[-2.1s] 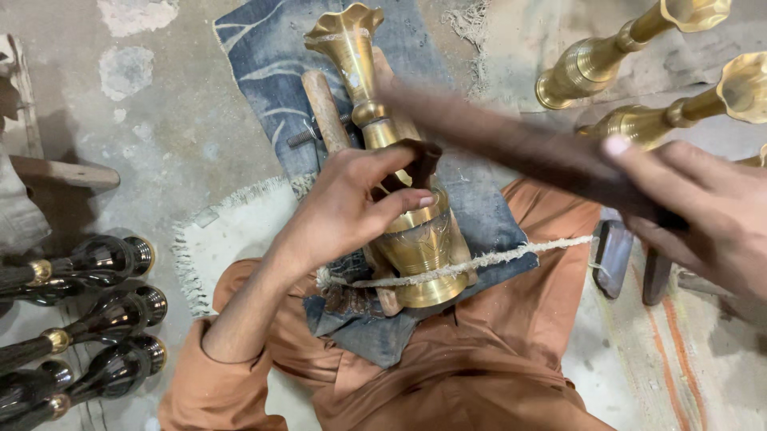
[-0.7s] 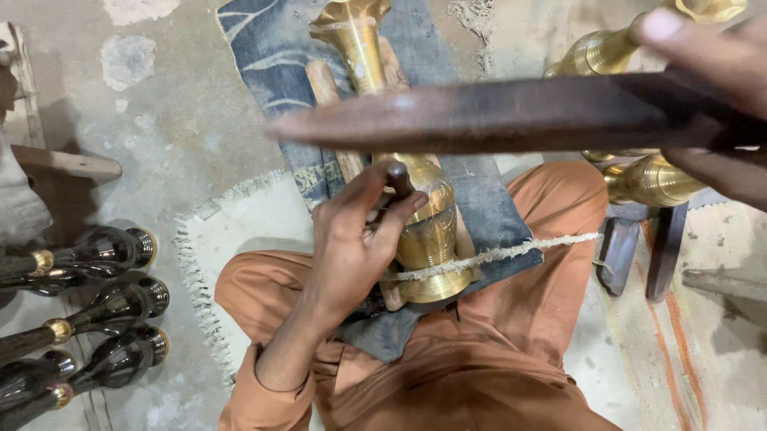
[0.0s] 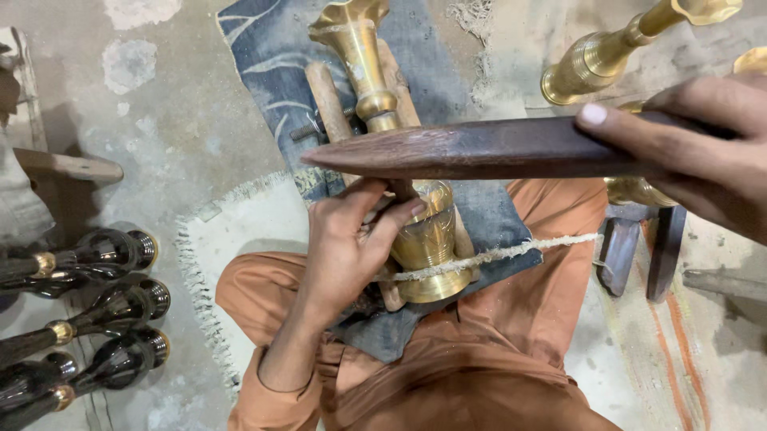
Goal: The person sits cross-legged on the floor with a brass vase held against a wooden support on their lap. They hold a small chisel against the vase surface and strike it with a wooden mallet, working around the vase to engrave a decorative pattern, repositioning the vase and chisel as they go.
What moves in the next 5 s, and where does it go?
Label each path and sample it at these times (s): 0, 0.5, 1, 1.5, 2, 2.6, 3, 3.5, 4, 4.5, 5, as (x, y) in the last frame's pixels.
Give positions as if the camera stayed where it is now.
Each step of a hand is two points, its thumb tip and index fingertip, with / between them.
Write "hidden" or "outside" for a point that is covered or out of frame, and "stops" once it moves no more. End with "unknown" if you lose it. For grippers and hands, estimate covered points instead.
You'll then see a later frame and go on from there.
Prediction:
dark wooden mallet stick: (509, 147) (483, 143) (485, 163) (489, 92) (484, 175) (555, 161) (591, 157) (724, 101) (489, 133) (514, 72) (485, 148)
small metal chisel: (404, 192) (401, 197) (405, 204) (403, 209) (405, 214) (386, 175) (439, 165) (444, 167) (409, 179) (406, 186) (409, 195)
left hand: (413, 203)/(401, 184) (415, 208)/(402, 190) (414, 214)/(404, 200) (414, 220)/(405, 204) (413, 226)/(404, 211) (412, 198)/(400, 166) (448, 193)/(455, 133) (447, 198)/(455, 150) (424, 197)/(411, 169) (421, 200)/(404, 177) (421, 205)/(408, 186)
right hand: (642, 162)/(604, 102) (625, 172)/(612, 92) (612, 186)/(578, 111) (607, 184)/(594, 96) (594, 202)/(573, 115) (644, 231)/(684, 147) (603, 241)/(638, 159) (641, 189)/(676, 140) (602, 170)/(580, 75) (589, 172)/(560, 60) (586, 181)/(574, 73)

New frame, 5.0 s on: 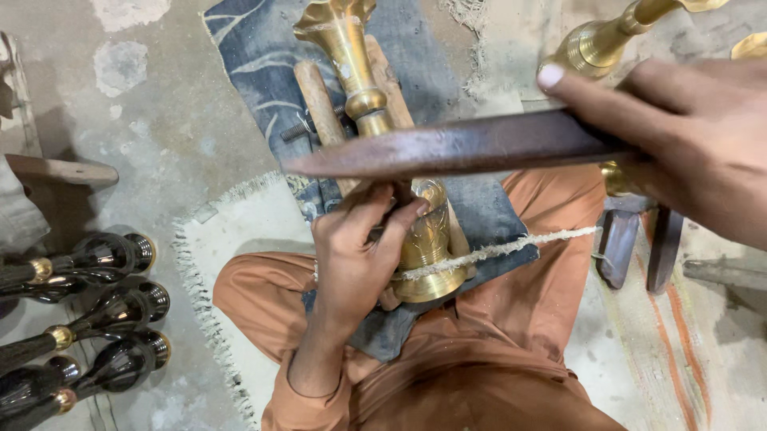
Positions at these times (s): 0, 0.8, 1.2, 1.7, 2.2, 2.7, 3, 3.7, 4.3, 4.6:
dark wooden mallet stick: (479, 144) (517, 146) (558, 154) (726, 85) (495, 117) (604, 63) (482, 126) (508, 83) (551, 145) (531, 179)
small metal chisel: (404, 193) (429, 200) (418, 162) (431, 164) (414, 167) (404, 186) (399, 183) (411, 190) (303, 123) (331, 120)
left hand: (416, 202)/(402, 183) (429, 220)/(433, 187) (434, 192)/(428, 135) (437, 194)/(429, 168) (425, 193)/(414, 155) (419, 196)/(402, 169) (415, 195)/(399, 174) (423, 206)/(412, 173) (326, 126)/(329, 128) (365, 115)/(350, 121)
right hand: (582, 174)/(568, 65) (605, 197)/(621, 95) (617, 212)/(632, 138) (632, 169)/(661, 117) (593, 161)/(590, 61) (584, 159)/(583, 51) (574, 162)/(563, 46) (590, 179)/(589, 75) (557, 244)/(575, 176) (527, 271)/(541, 223)

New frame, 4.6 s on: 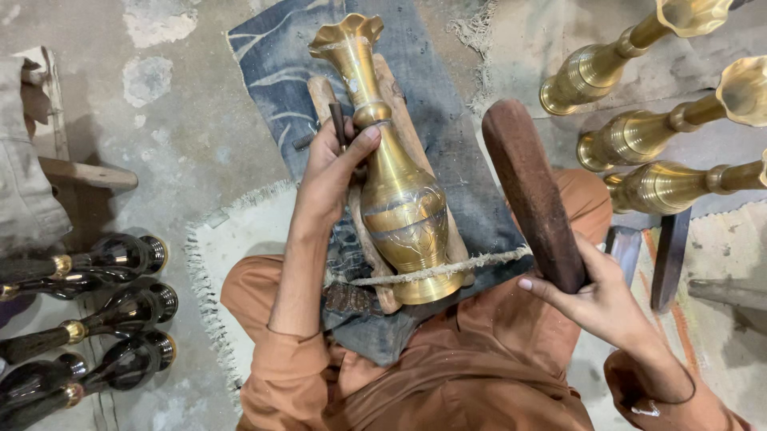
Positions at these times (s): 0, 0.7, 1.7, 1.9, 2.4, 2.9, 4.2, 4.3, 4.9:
dark wooden mallet stick: (533, 194) (541, 182) (526, 196) (660, 139) (534, 176) (662, 140) (545, 208) (667, 148) (673, 155)
small metal chisel: (340, 132) (315, 127) (452, 189) (455, 190) (455, 197) (453, 202) (456, 224) (455, 227) (452, 231)
left hand: (372, 128)/(358, 133) (339, 136)/(329, 124) (456, 212)/(463, 163) (458, 211)/(467, 170) (452, 217)/(458, 184) (449, 223)/(460, 185) (447, 238)/(459, 209) (446, 240)/(456, 212) (433, 247)/(444, 226)
right hand: (528, 284)/(543, 237) (525, 275)/(541, 247) (556, 252)/(581, 196) (581, 225)/(628, 170) (582, 220)/(606, 163) (583, 221)/(617, 172) (581, 230)/(620, 186) (582, 234)/(625, 189) (576, 239)/(606, 209)

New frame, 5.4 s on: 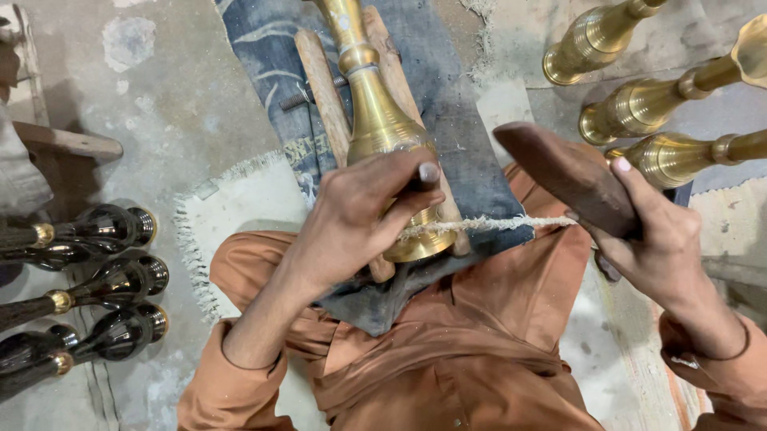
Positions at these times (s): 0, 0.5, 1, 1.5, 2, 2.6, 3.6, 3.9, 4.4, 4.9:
dark wooden mallet stick: (568, 177) (560, 148) (663, 93) (536, 147) (621, 111) (518, 175) (604, 165) (569, 168) (540, 164) (657, 113)
small metal chisel: (421, 182) (441, 161) (448, 168) (444, 166) (444, 181) (428, 192) (434, 180) (428, 169) (443, 176) (450, 176)
left hand: (434, 202)/(433, 168) (449, 190)/(451, 150) (450, 190)/(451, 156) (447, 192)/(457, 151) (442, 197)/(450, 167) (430, 207)/(437, 182) (444, 202)/(443, 161) (443, 189)/(439, 146) (440, 194)/(441, 161) (444, 199)/(456, 159)
right hand: (583, 220)/(620, 162) (602, 197)/(652, 139) (589, 184)/(659, 122) (582, 181)/(625, 119) (581, 192)/(632, 115) (582, 191)/(619, 139) (583, 221)/(643, 174) (583, 220)/(624, 169) (594, 190)/(649, 129) (566, 203)/(618, 148)

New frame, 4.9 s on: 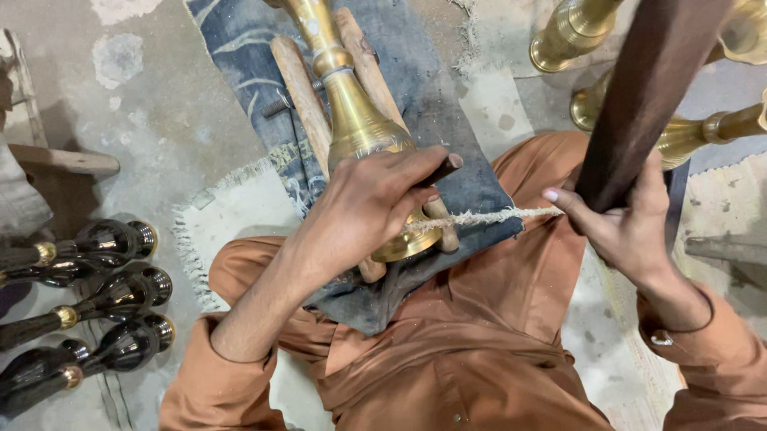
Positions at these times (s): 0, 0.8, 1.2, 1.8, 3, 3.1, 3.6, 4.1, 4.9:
dark wooden mallet stick: (645, 96) (610, 144) (583, 168) (534, 171) (561, 177) (600, 144) (492, 156) (532, 152) (502, 208)
small metal chisel: (437, 172) (443, 189) (446, 189) (430, 160) (449, 186) (446, 184) (420, 182) (428, 187) (424, 206)
left hand: (433, 196)/(441, 155) (433, 204)/(452, 169) (433, 209)/(453, 180) (437, 184)/(437, 145) (435, 203)/(455, 181) (434, 202)/(455, 177) (425, 195)/(431, 165) (421, 203)/(425, 170) (427, 223)/(444, 199)
right hand: (560, 192)/(607, 134) (548, 206)/(582, 167) (551, 217)/(595, 165) (540, 219)/(578, 168) (526, 211)/(592, 163) (532, 205)/(592, 158) (559, 172)/(588, 114) (564, 176)/(608, 111) (544, 220)/(569, 188)

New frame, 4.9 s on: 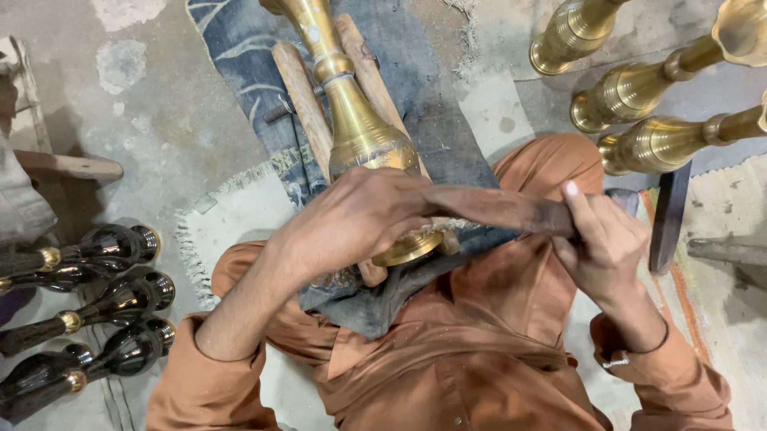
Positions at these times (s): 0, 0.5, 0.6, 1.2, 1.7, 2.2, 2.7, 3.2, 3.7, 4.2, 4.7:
dark wooden mallet stick: (503, 211) (546, 197) (538, 197) (537, 203) (634, 181) (617, 206) (560, 212) (541, 171) (531, 164) (537, 151) (515, 156)
small metal chisel: (425, 210) (441, 190) (435, 182) (449, 198) (454, 210) (456, 222) (428, 179) (411, 183) (413, 183) (409, 181) (412, 189)
left hand: (428, 226)/(445, 202) (437, 211)/(448, 172) (435, 208)/(445, 167) (433, 217)/(455, 179) (439, 226)/(461, 199) (424, 223)/(465, 208) (433, 200)/(446, 172) (419, 199)/(412, 164) (419, 197)/(414, 167) (417, 196)/(408, 168) (413, 204)/(412, 179)
right hand: (546, 222)/(570, 191) (528, 233)/(574, 189) (528, 231)/(570, 185) (542, 215)/(600, 189) (525, 225)/(557, 208) (518, 221)/(569, 202) (525, 232)/(576, 193) (574, 208)/(606, 162) (596, 191)/(628, 124) (628, 184)/(627, 120) (600, 174)/(631, 105)

